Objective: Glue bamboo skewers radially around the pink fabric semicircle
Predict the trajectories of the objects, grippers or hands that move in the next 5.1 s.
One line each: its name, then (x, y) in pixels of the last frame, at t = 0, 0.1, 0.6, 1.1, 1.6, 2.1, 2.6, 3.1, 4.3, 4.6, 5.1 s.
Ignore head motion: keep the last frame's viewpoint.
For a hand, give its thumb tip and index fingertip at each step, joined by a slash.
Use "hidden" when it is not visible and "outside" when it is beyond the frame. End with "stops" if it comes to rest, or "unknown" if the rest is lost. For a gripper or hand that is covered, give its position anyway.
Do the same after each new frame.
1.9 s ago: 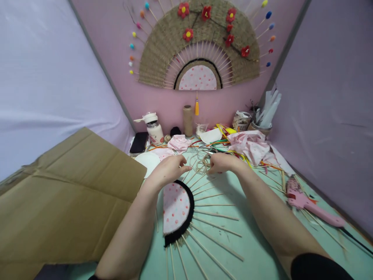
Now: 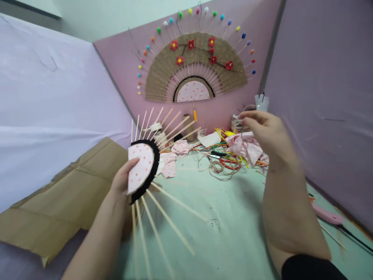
pink fabric semicircle fan with skewers: (154, 161) (151, 157) (174, 156) (186, 164) (195, 163) (182, 166) (184, 169) (186, 170) (187, 169) (187, 169) (188, 156)
length of jute twine: (221, 166) (221, 166) (218, 166) (223, 170) (235, 171) (229, 171) (224, 170) (226, 171) (227, 172) (227, 172) (228, 169)
right hand: (244, 120)/(240, 117) (232, 128)/(230, 125) (212, 154)/(214, 156) (205, 179)/(206, 174) (215, 173)/(218, 175) (208, 184)/(209, 180) (209, 184)/(209, 184) (211, 182)/(214, 184) (210, 183)/(211, 184) (210, 184)/(211, 184) (220, 176)/(216, 179)

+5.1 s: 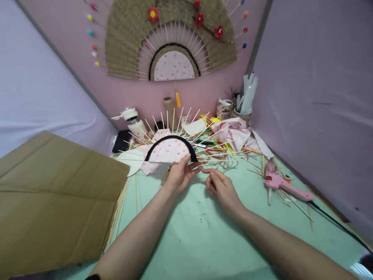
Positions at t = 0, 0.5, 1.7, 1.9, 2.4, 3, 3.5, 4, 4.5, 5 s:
pink hot glue gun: (280, 183) (280, 183) (280, 183) (280, 183) (277, 179) (293, 180) (244, 196) hidden hidden (240, 198)
length of jute twine: (217, 162) (220, 160) (218, 160) (218, 160) (218, 172) (216, 173) (216, 174) (222, 173) (223, 173) (218, 174)
left hand: (192, 155)/(192, 156) (195, 153)/(200, 154) (195, 154)/(198, 155) (195, 154)/(197, 155) (197, 157)/(199, 157) stops
right hand: (209, 170)/(203, 173) (209, 170)/(208, 176) (208, 168)/(208, 174) (208, 171)/(207, 171) (284, 184)/(282, 179) (294, 185)/(291, 175) (247, 203)/(239, 193) unknown

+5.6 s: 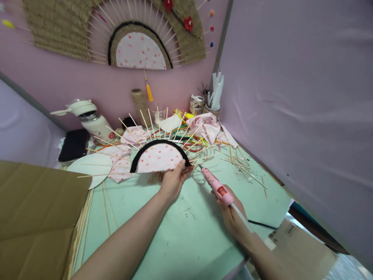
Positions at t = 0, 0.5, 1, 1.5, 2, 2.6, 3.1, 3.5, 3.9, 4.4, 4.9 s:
pink hot glue gun: (219, 189) (219, 188) (219, 188) (218, 188) (217, 188) (241, 172) (244, 170) stops
right hand: (219, 196)/(212, 191) (218, 195)/(212, 187) (218, 195)/(212, 186) (218, 195)/(212, 187) (216, 195)/(211, 189) (238, 177)/(238, 170) (208, 168)/(206, 164) (195, 165)/(196, 167) (197, 164)/(198, 168) (200, 166)/(200, 168) (202, 166)/(201, 169)

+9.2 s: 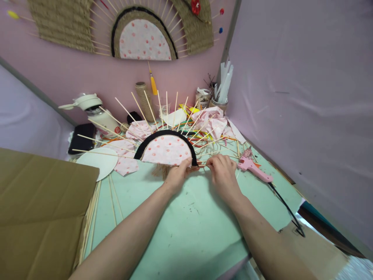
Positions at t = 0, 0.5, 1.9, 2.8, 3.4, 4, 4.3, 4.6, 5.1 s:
left hand: (192, 157)/(199, 159) (192, 157)/(197, 159) (192, 157)/(197, 159) (192, 160)/(196, 163) (191, 161)/(195, 166) (190, 160)/(194, 163) (190, 159)/(194, 162) (198, 165)/(198, 164) (205, 170)/(201, 168)

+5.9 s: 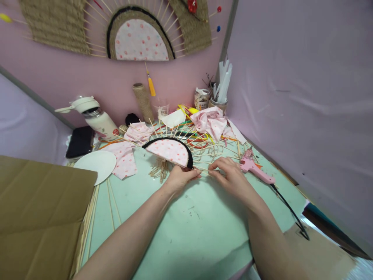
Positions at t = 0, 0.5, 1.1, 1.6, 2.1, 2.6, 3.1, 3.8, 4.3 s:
pink fabric semicircle fan with skewers: (169, 151) (166, 151) (163, 151) (145, 153) (148, 155) (151, 151) (153, 151) (154, 151) (154, 148)
length of jute twine: (209, 163) (215, 161) (215, 156) (207, 154) (193, 157) (191, 157) (192, 158) (192, 157) (196, 158)
left hand: (204, 171)/(198, 169) (202, 168)/(197, 166) (197, 165)/(197, 163) (187, 160)/(188, 158) (188, 160)/(187, 156) (189, 164)/(191, 162) (194, 163)/(193, 161) (192, 160)/(192, 160) (189, 159)/(190, 161)
right hand: (210, 171)/(210, 173) (224, 172)/(225, 169) (234, 151)/(236, 155) (218, 154)/(220, 146) (193, 160)/(191, 159) (193, 160)/(193, 162) (195, 159)/(196, 162) (197, 159)/(194, 160) (202, 157)/(204, 160)

